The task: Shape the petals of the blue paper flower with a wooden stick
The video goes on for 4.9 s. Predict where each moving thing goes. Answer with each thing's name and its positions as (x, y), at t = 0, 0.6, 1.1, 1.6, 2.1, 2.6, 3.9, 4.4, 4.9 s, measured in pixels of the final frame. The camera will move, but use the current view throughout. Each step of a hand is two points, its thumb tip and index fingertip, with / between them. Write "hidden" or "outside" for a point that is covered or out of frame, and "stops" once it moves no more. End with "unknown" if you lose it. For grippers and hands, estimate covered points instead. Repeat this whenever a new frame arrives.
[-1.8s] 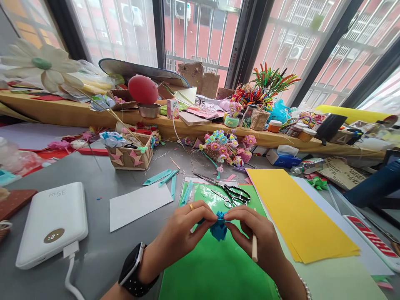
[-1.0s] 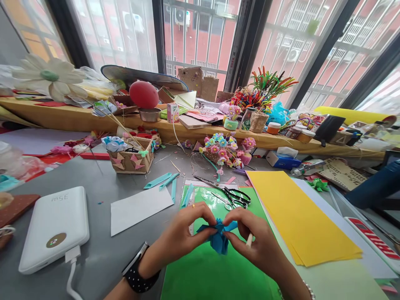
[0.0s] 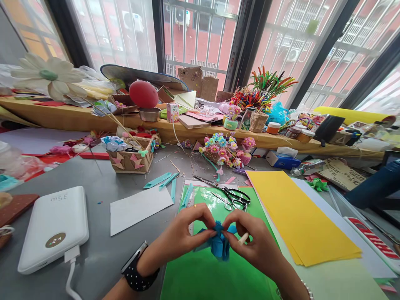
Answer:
blue paper flower: (219, 242) (220, 244) (219, 242) (220, 237) (222, 229) (222, 229) (218, 248) (212, 247) (210, 252)
wooden stick: (244, 238) (247, 242) (252, 243) (253, 243) (257, 249) (257, 250) (254, 251) (251, 248) (251, 250)
left hand: (216, 233)/(213, 234) (215, 232)/(215, 235) (214, 229)/(216, 234) (213, 227)/(216, 234) (209, 229)/(219, 235) (211, 227)/(219, 238) (219, 233)/(217, 228) (222, 229)/(214, 229) (221, 234)/(215, 235)
right hand: (227, 233)/(225, 232) (227, 234)/(225, 233) (228, 231)/(225, 233) (230, 229)/(224, 230) (234, 239)/(224, 235) (233, 228)/(226, 228) (226, 231)/(225, 233) (226, 233)/(222, 229) (225, 234)/(219, 240)

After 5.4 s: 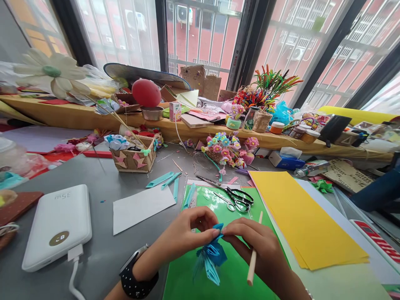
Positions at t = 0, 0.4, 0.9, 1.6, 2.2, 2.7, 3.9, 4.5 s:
blue paper flower: (212, 253) (212, 249) (213, 244) (211, 252) (215, 245) (216, 248) (223, 209) (227, 214)
wooden stick: (255, 251) (253, 251) (254, 252) (250, 244) (255, 254) (256, 254) (258, 247) (263, 240)
left hand: (221, 231)/(217, 232) (217, 230)/(218, 230) (216, 227)/(218, 227) (219, 228)/(219, 228) (219, 227)/(216, 225) (221, 229)/(220, 228) (217, 244)/(228, 238) (218, 252)/(235, 244)
right hand: (227, 234)/(222, 237) (229, 233)/(222, 235) (229, 232)/(223, 228) (225, 231)/(224, 236) (228, 239)/(223, 238) (230, 239)/(224, 237) (234, 225)/(235, 232) (237, 225)/(238, 235)

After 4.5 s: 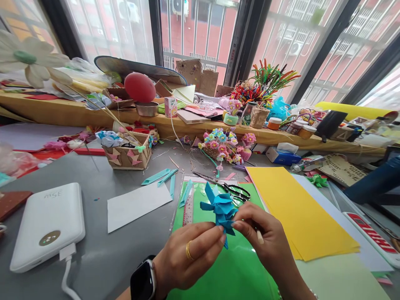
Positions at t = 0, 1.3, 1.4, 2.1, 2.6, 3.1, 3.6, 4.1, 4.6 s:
wooden stick: (259, 235) (264, 249) (263, 244) (260, 236) (260, 238) (259, 236) (257, 235) (256, 235) (250, 230)
left hand: (213, 248)/(231, 239) (230, 231)/(225, 228) (230, 230)/(225, 227) (231, 226)/(226, 225) (231, 230)/(225, 228) (231, 230)/(224, 226) (229, 227)/(225, 225) (230, 229)/(225, 225) (228, 224)/(224, 222)
right hand: (233, 221)/(234, 230) (237, 222)/(234, 228) (237, 221)/(233, 227) (237, 216)/(234, 223) (238, 216)/(234, 223) (237, 214)/(234, 223) (233, 216)/(230, 224) (235, 215)/(233, 224) (225, 224)/(227, 221)

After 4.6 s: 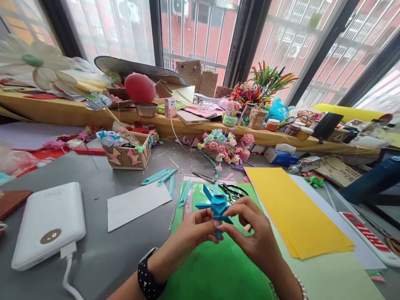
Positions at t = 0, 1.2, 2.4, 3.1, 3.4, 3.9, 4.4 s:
blue paper flower: (218, 206) (223, 207) (221, 209) (219, 213) (219, 214) stops
wooden stick: (248, 228) (256, 232) (254, 227) (261, 239) (257, 241) (259, 243) (260, 237)
left hand: (226, 223)/(222, 220) (229, 227)/(220, 222) (227, 224)/(216, 207) (224, 228)/(224, 216) (227, 230)/(227, 214) (224, 233)/(224, 213) (222, 236)/(226, 220)
right hand: (224, 222)/(226, 219) (231, 214)/(232, 224) (227, 216)/(230, 224) (230, 223)/(230, 223) (230, 222)/(231, 227) (229, 228)/(230, 228) (229, 225)/(233, 229)

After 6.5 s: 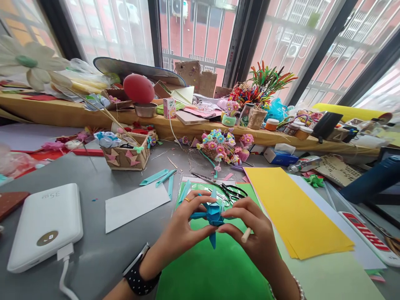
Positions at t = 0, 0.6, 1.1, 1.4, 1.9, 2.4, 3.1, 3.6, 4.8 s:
blue paper flower: (214, 215) (218, 205) (218, 204) (219, 206) (220, 206) (217, 203) (220, 206) (219, 205) (209, 205)
wooden stick: (248, 234) (249, 229) (252, 228) (253, 227) (254, 228) (251, 229) (248, 227) (249, 226) (248, 200)
left hand: (217, 226)/(218, 202) (216, 217)/(197, 184) (222, 219)/(214, 227) (224, 221)/(211, 229) (223, 219)/(213, 229) (217, 214)/(219, 223) (224, 220)/(220, 232) (222, 222)/(217, 213) (214, 210)/(204, 192)
right hand: (222, 226)/(224, 217) (227, 213)/(227, 218) (227, 214)/(228, 219) (230, 211)/(230, 221) (231, 211)/(230, 219) (228, 213)/(227, 213) (232, 210)/(231, 219) (233, 210)/(231, 217) (251, 203)/(238, 188)

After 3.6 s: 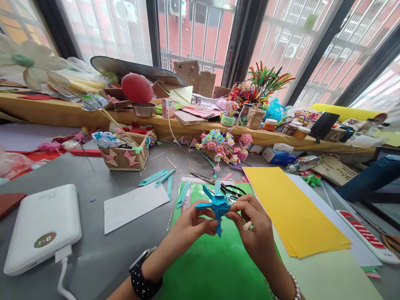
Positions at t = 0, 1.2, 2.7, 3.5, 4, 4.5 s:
blue paper flower: (218, 205) (208, 205) (211, 212) (211, 211) (217, 204) (214, 211)
wooden stick: (248, 225) (247, 200) (229, 219) (229, 219) (251, 220) (247, 219)
left hand: (222, 222)/(216, 213) (214, 209)/(204, 192) (219, 220)/(210, 200) (219, 218)/(209, 199) (209, 214)/(213, 209) (211, 216)/(214, 215)
right hand: (232, 209)/(231, 216) (250, 202)/(238, 188) (222, 220)/(216, 219) (221, 218)/(217, 218) (224, 213)/(219, 214) (223, 217)/(216, 217)

